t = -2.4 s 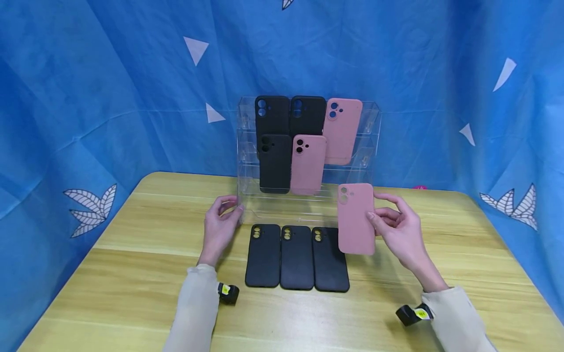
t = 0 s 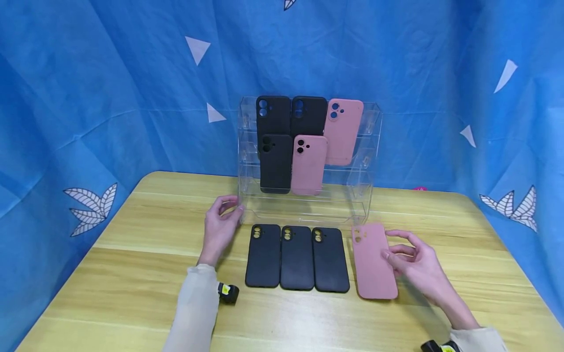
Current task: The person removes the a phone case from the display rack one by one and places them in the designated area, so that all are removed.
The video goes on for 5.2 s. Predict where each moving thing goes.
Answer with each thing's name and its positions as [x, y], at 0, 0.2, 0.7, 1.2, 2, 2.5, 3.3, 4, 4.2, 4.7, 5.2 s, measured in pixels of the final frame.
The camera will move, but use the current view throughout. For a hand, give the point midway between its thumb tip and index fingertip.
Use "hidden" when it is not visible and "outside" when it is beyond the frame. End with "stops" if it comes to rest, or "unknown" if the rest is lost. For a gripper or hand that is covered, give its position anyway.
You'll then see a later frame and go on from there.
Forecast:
right hand: [384, 242] [382, 243] [375, 245] [373, 247] [375, 243] [375, 228] [363, 203] [346, 180] [342, 176] [333, 168] [325, 165]

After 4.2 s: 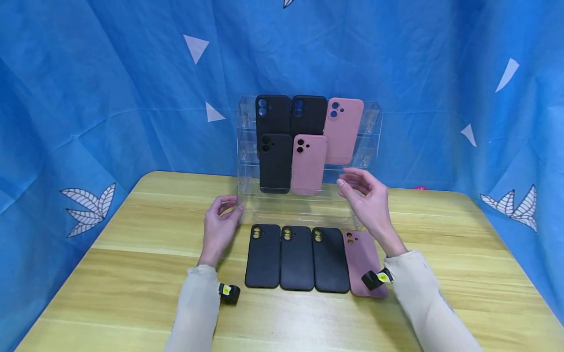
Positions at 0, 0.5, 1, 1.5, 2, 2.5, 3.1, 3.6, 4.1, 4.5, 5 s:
pink phone case: [308, 164] [308, 164] [308, 164] [308, 164] [309, 164] [311, 160] [317, 165] [325, 177] [332, 191] [336, 200] [343, 208]
right hand: [343, 176] [333, 167] [325, 164] [324, 165] [325, 165] [328, 162] [335, 167] [342, 179] [349, 186] [353, 193] [360, 201]

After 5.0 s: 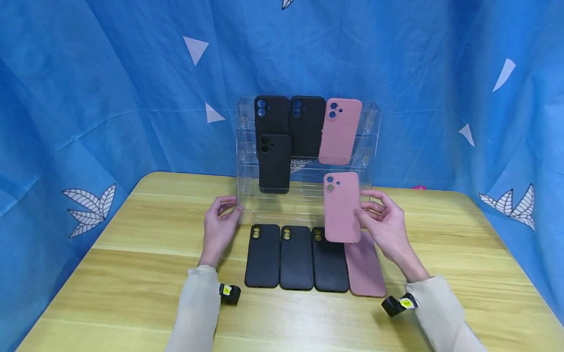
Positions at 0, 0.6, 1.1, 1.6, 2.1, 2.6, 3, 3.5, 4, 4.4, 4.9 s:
pink phone case: [342, 207] [357, 216] [375, 227] [385, 232] [393, 241] [401, 253] [400, 259] [399, 263] [400, 264] [398, 266] [392, 267]
right hand: [358, 201] [373, 210] [390, 219] [399, 226] [407, 233] [412, 242] [409, 248] [409, 252] [406, 256] [405, 257] [409, 246]

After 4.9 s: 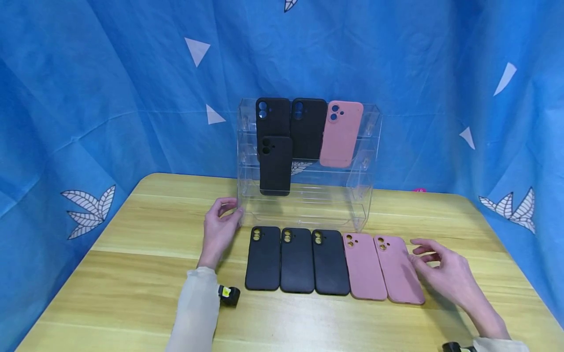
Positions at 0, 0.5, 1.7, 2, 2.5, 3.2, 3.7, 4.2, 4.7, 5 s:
right hand: [410, 249] [399, 233] [354, 201] [343, 191] [328, 178] [311, 167] [300, 163] [294, 163] stops

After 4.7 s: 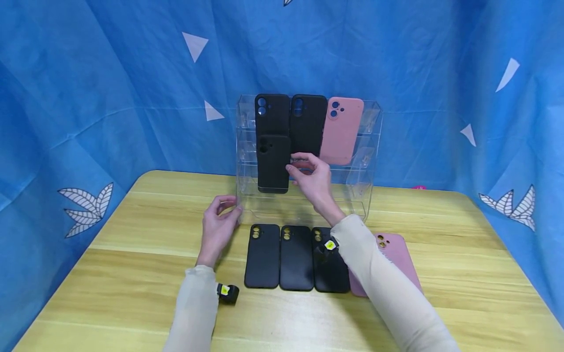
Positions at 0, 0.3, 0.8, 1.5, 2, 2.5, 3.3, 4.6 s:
black phone case: [274, 163] [275, 162] [280, 157] [290, 170] [294, 179] [301, 186] [321, 197] [360, 220]
right hand: [290, 161] [292, 160] [298, 155] [306, 160] [310, 168] [316, 175] [337, 187] [374, 209]

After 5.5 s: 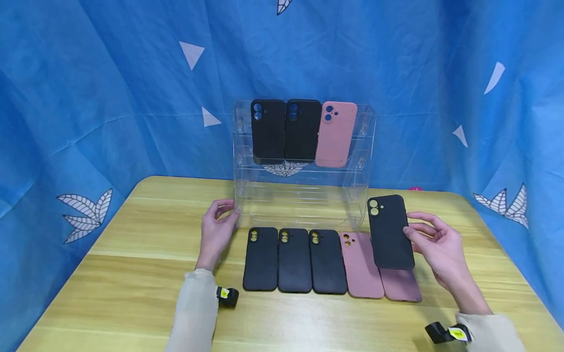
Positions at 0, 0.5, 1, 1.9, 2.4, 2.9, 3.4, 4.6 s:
black phone case: [390, 232] [410, 241] [431, 254] [433, 269] [432, 272] [431, 272] [429, 271] [426, 275]
right hand: [405, 221] [423, 227] [442, 242] [441, 254] [441, 260] [441, 258] [439, 258] [404, 212]

